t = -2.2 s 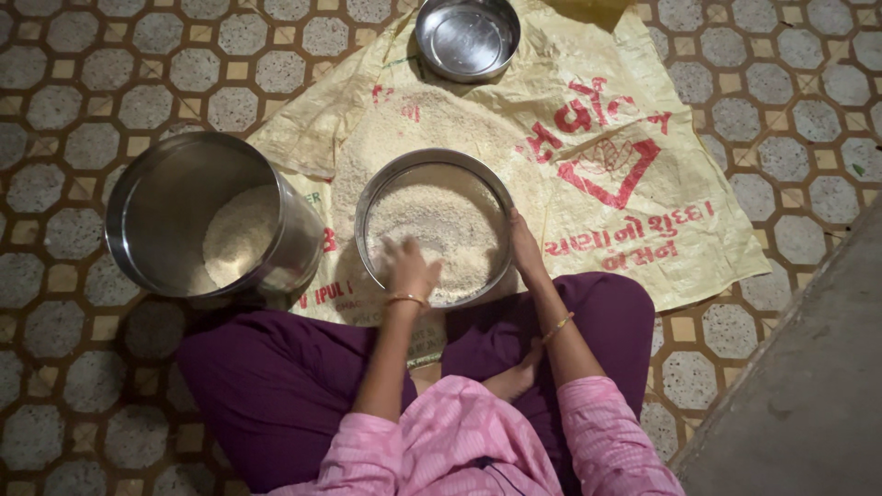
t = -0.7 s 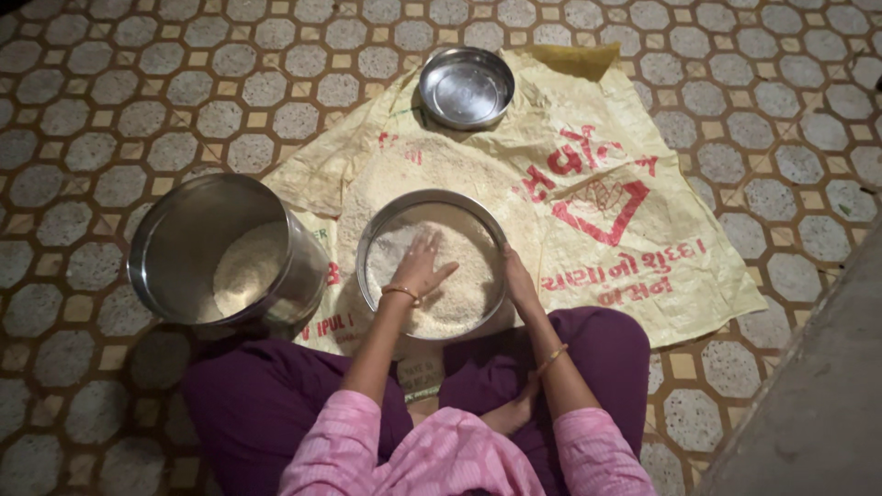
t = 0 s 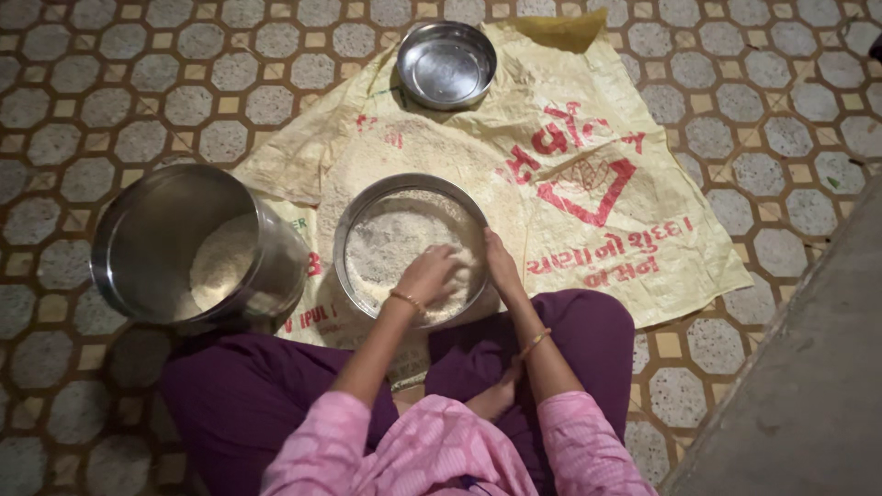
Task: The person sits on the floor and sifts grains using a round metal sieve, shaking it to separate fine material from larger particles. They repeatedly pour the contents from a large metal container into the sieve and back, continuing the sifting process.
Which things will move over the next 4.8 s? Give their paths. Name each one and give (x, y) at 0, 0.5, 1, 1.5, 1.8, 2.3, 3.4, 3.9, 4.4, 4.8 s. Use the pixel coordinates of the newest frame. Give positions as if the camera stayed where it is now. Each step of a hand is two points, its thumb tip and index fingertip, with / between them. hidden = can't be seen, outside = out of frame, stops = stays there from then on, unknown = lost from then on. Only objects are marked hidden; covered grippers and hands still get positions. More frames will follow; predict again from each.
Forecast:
left hand: (461, 285)/(461, 265) (397, 259)/(406, 251) (394, 247)/(392, 230) (444, 313)/(432, 312) (449, 297)/(439, 271) (488, 304)/(457, 269) (479, 244)/(459, 225) (413, 290)/(398, 286) (403, 286)/(396, 293) (406, 272)/(403, 272)

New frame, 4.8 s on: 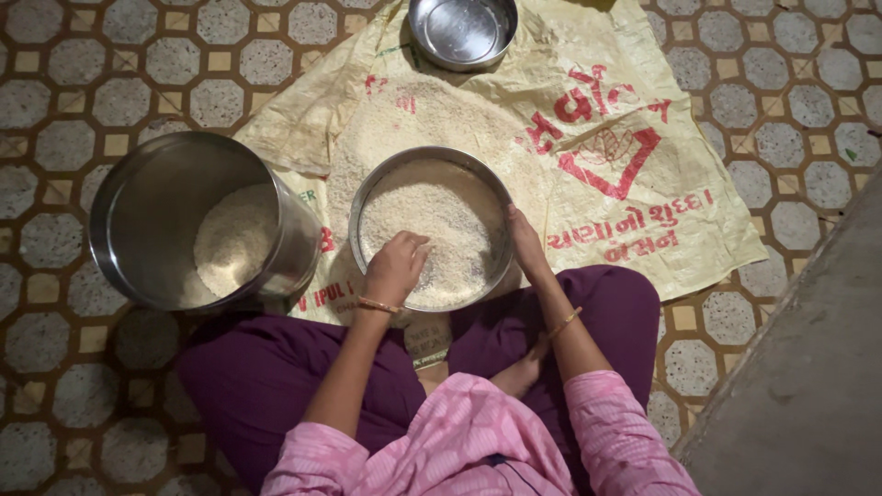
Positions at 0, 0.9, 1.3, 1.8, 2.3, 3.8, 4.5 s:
left hand: (430, 248)/(425, 247) (475, 272)/(471, 247) (417, 249)/(405, 236) (414, 243)/(407, 230) (455, 271)/(425, 230) (433, 233)/(391, 201) (453, 231)/(414, 197)

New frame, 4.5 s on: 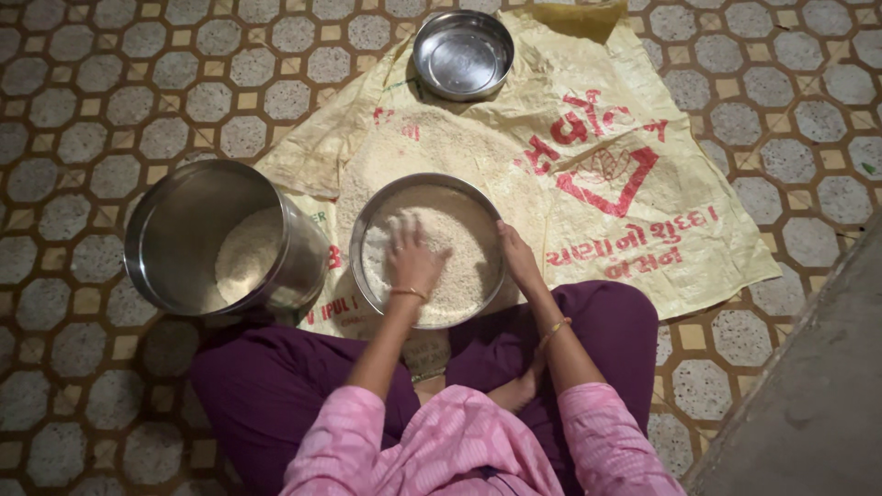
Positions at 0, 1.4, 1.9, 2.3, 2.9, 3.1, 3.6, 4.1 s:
round metal sieve: (429, 251) (427, 250) (428, 250) (425, 253) (428, 253) (427, 252) (429, 250) (440, 231)
left hand: (454, 249)/(417, 216) (462, 252)/(435, 219) (484, 226)/(464, 203) (464, 282)/(460, 270) (414, 250)/(424, 230) (424, 272)/(431, 268) (461, 264)/(434, 243) (478, 285)/(465, 299)

